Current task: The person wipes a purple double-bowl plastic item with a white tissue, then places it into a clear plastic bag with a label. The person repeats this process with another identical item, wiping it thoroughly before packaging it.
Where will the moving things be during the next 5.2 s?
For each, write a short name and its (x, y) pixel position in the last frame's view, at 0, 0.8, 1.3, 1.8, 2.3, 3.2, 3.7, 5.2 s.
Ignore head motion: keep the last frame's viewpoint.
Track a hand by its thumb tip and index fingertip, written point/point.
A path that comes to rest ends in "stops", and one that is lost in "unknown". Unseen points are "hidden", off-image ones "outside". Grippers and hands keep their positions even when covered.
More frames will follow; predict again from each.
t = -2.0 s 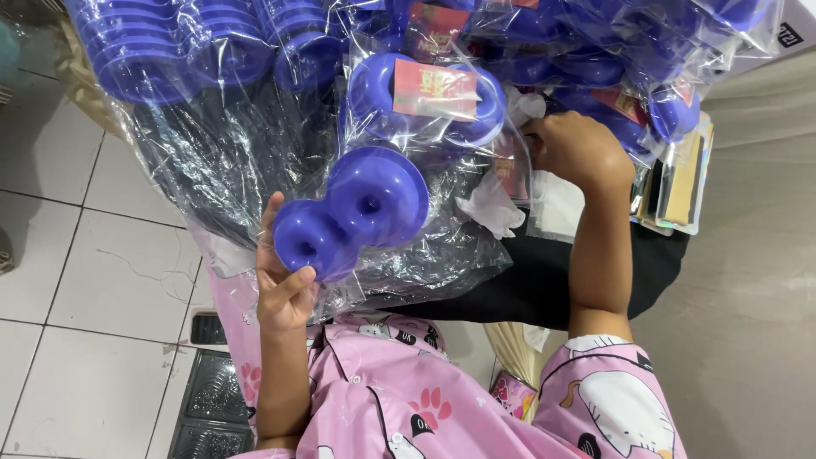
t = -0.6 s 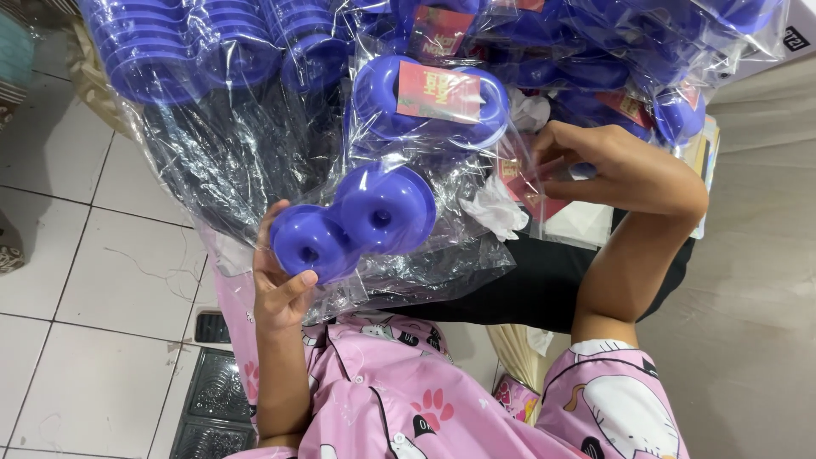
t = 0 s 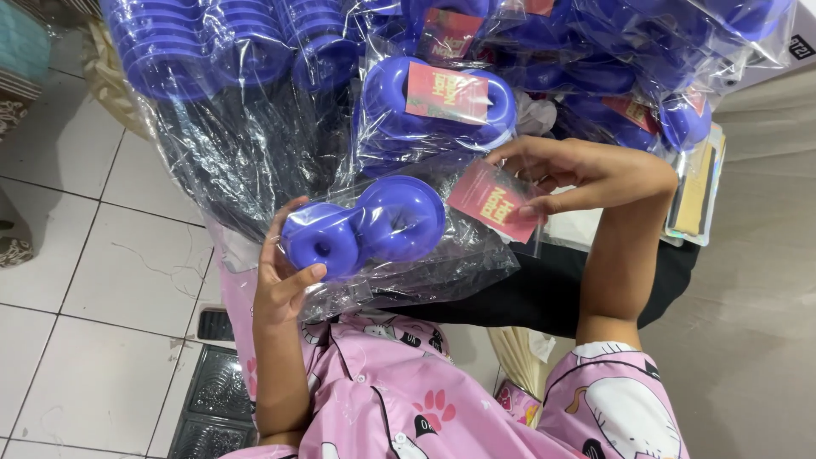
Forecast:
purple double-bowl mold: (363, 229) (374, 234) (369, 231) (369, 230) (369, 229) (380, 230) (354, 205) (411, 230)
small clear plastic bag: (393, 221) (414, 226) (420, 219) (420, 218) (420, 218) (427, 223) (382, 182) (407, 211)
red label card: (495, 201) (448, 225) (408, 218) (408, 219) (405, 218) (391, 237) (356, 220) (411, 253)
left hand: (324, 273)/(304, 205) (339, 277)/(324, 217) (332, 268)/(313, 205) (331, 269)/(313, 202) (328, 269)/(311, 204) (341, 271)/(318, 203) (332, 266)/(284, 200) (352, 223)/(305, 196)
right hand: (525, 206)/(489, 165) (494, 215)/(460, 183) (482, 213)/(463, 200) (479, 220)/(454, 208) (487, 213)/(455, 198) (482, 241)/(454, 234) (547, 113)/(511, 93) (466, 200)/(466, 202)

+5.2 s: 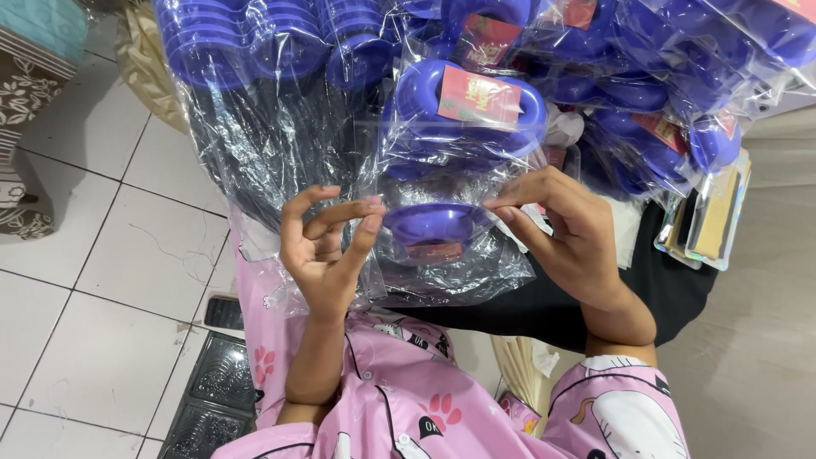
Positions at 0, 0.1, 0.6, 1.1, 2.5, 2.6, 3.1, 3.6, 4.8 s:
purple double-bowl mold: (436, 229) (432, 227) (421, 230) (412, 224) (421, 256) (419, 257) (416, 252) (439, 224) (478, 95)
small clear plastic bag: (433, 210) (433, 210) (430, 213) (424, 210) (424, 256) (422, 257) (421, 256) (441, 225) (478, 97)
red label card: (435, 252) (433, 247) hidden hidden hidden hidden hidden (431, 246) (495, 86)
left hand: (378, 219)/(334, 189) (386, 223)/(336, 188) (388, 236)/(350, 219) (369, 225)/(351, 212) (415, 295)/(395, 246) (423, 292)/(408, 249) (412, 283)/(398, 245) (411, 278)/(374, 202) (357, 286)/(384, 252)
right hand: (494, 204)/(494, 206) (496, 208)/(495, 204) (492, 210)/(484, 207) (495, 198)/(488, 190) (461, 268)/(477, 271) (463, 270)/(478, 274) (448, 276)/(432, 248) (487, 242)/(474, 244) (490, 284)/(477, 301)

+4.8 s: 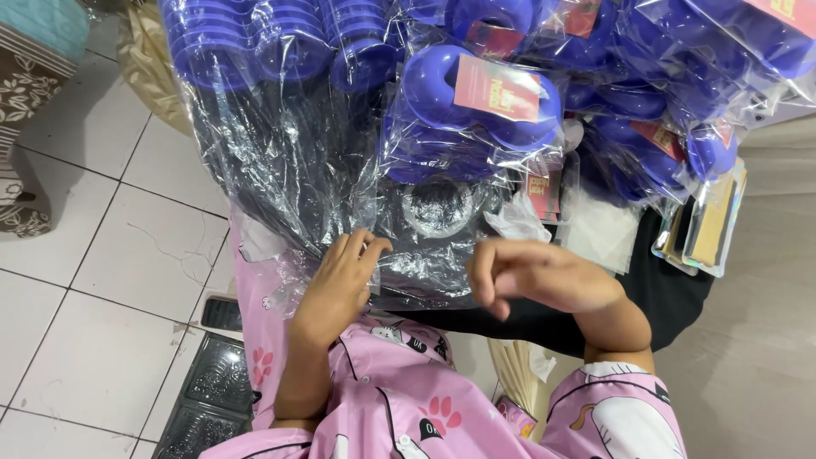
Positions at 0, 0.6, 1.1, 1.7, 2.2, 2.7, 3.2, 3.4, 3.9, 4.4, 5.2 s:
purple double-bowl mold: hidden hidden hidden hidden (276, 101) (334, 207) (435, 359) (440, 269) (435, 243) (432, 247) (426, 238)
white tissue: (518, 221) (518, 221) (518, 221) (518, 221) (518, 221) (518, 221) (518, 221) (518, 221) (518, 221) (507, 212) (454, 225)
large clear plastic bag: (283, 140) (281, 142) (266, 142) (259, 149) (263, 155) (267, 134) (284, 126) (286, 137) stops
left hand: (359, 288)/(386, 254) (359, 266)/(364, 256) (380, 280)/(383, 280) (398, 287)/(405, 288) (403, 292)/(405, 285) (386, 291)/(389, 280) (409, 267)/(417, 253) (386, 259)/(398, 226) (421, 318)/(426, 233) (409, 312)/(419, 224) (407, 289)/(413, 207)
right hand: (495, 287)/(482, 304) (359, 303)/(351, 286) (307, 186)/(306, 148) (276, 100)/(259, 40) (271, 113)/(247, 92) (351, 258)/(333, 255) (478, 362)/(441, 324) (463, 251)/(457, 230) (503, 244)/(515, 208) (520, 221)/(527, 226) (489, 248)/(451, 214)

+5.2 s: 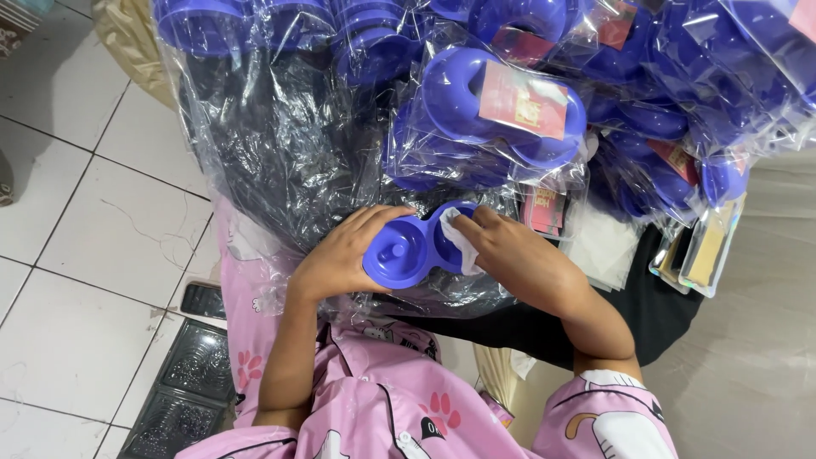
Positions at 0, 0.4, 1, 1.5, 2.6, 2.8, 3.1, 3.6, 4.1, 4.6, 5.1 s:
white tissue: (459, 236) (460, 216) (458, 221) (450, 215) (463, 226) (457, 215) (455, 231) (471, 226) (464, 213) (447, 221) (446, 229)
right hand: (490, 258)/(453, 220) (508, 231)/(485, 237) (488, 246)/(473, 230) (463, 254)/(449, 233) (482, 262)/(473, 249) (482, 237)/(482, 231) (474, 269)/(473, 264) (484, 251)/(490, 247) (488, 241)/(481, 231) (451, 247)/(453, 225) (448, 261)/(452, 235)

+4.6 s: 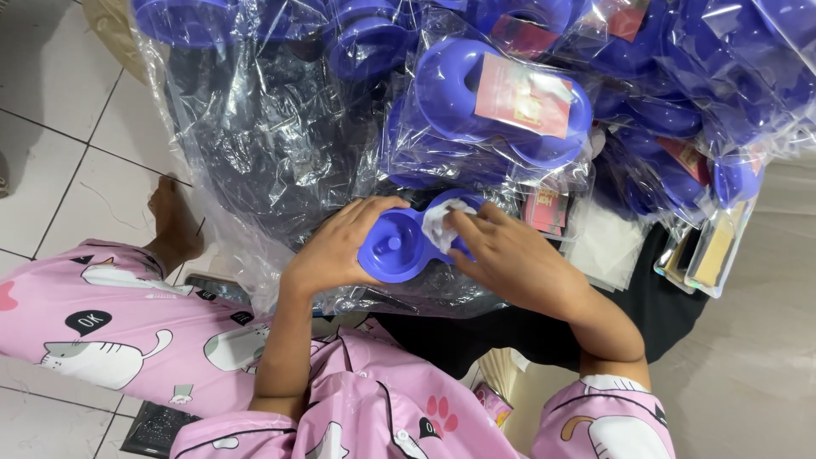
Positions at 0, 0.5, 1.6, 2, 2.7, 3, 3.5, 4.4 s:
white tissue: (444, 224) (443, 234) (404, 222) (404, 240) (380, 238) (396, 242) (380, 233) (369, 242)
left hand: (402, 293)/(407, 205) (401, 296)/(407, 206) (399, 300)/(396, 194) (402, 301)/(397, 199) (401, 295)/(396, 200) (395, 295)/(393, 202) (400, 290)/(392, 198) (397, 275)/(381, 197)
right hand: (448, 250)/(450, 228) (445, 265)/(449, 238) (398, 243)/(393, 233) (405, 273)/(404, 246) (385, 267)/(378, 245) (411, 273)/(420, 264) (380, 280)/(385, 238) (383, 277)/(365, 237)

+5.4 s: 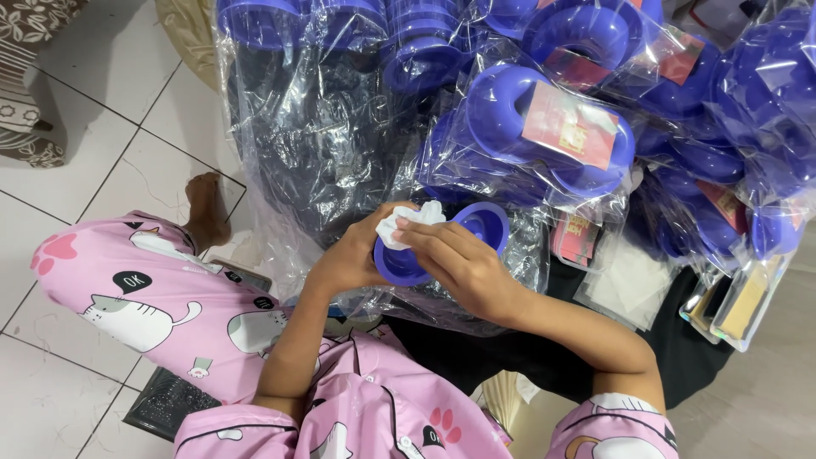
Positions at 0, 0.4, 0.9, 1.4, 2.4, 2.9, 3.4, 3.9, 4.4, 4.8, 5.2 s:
white tissue: (407, 223) (409, 219) (402, 271) (424, 237) (426, 257) (414, 260) (466, 223) (437, 261) (469, 218) (390, 278) (446, 230)
left hand: (418, 286)/(415, 216) (416, 290)/(413, 213) (420, 290)/(425, 215) (421, 288)/(423, 211) (423, 283)/(422, 213) (423, 283)/(420, 208) (421, 286)/(408, 197) (420, 288)/(413, 205) (419, 292)/(419, 214) (425, 282)/(428, 224) (412, 291)/(413, 218)
right hand: (413, 245)/(396, 236) (421, 240)/(406, 233) (415, 281)/(409, 284) (436, 252)/(426, 250) (422, 268)/(430, 266) (425, 286)/(422, 245) (475, 251)/(479, 247) (451, 293)/(458, 292) (467, 243)/(479, 242) (405, 292)/(403, 286) (456, 255)/(455, 249)

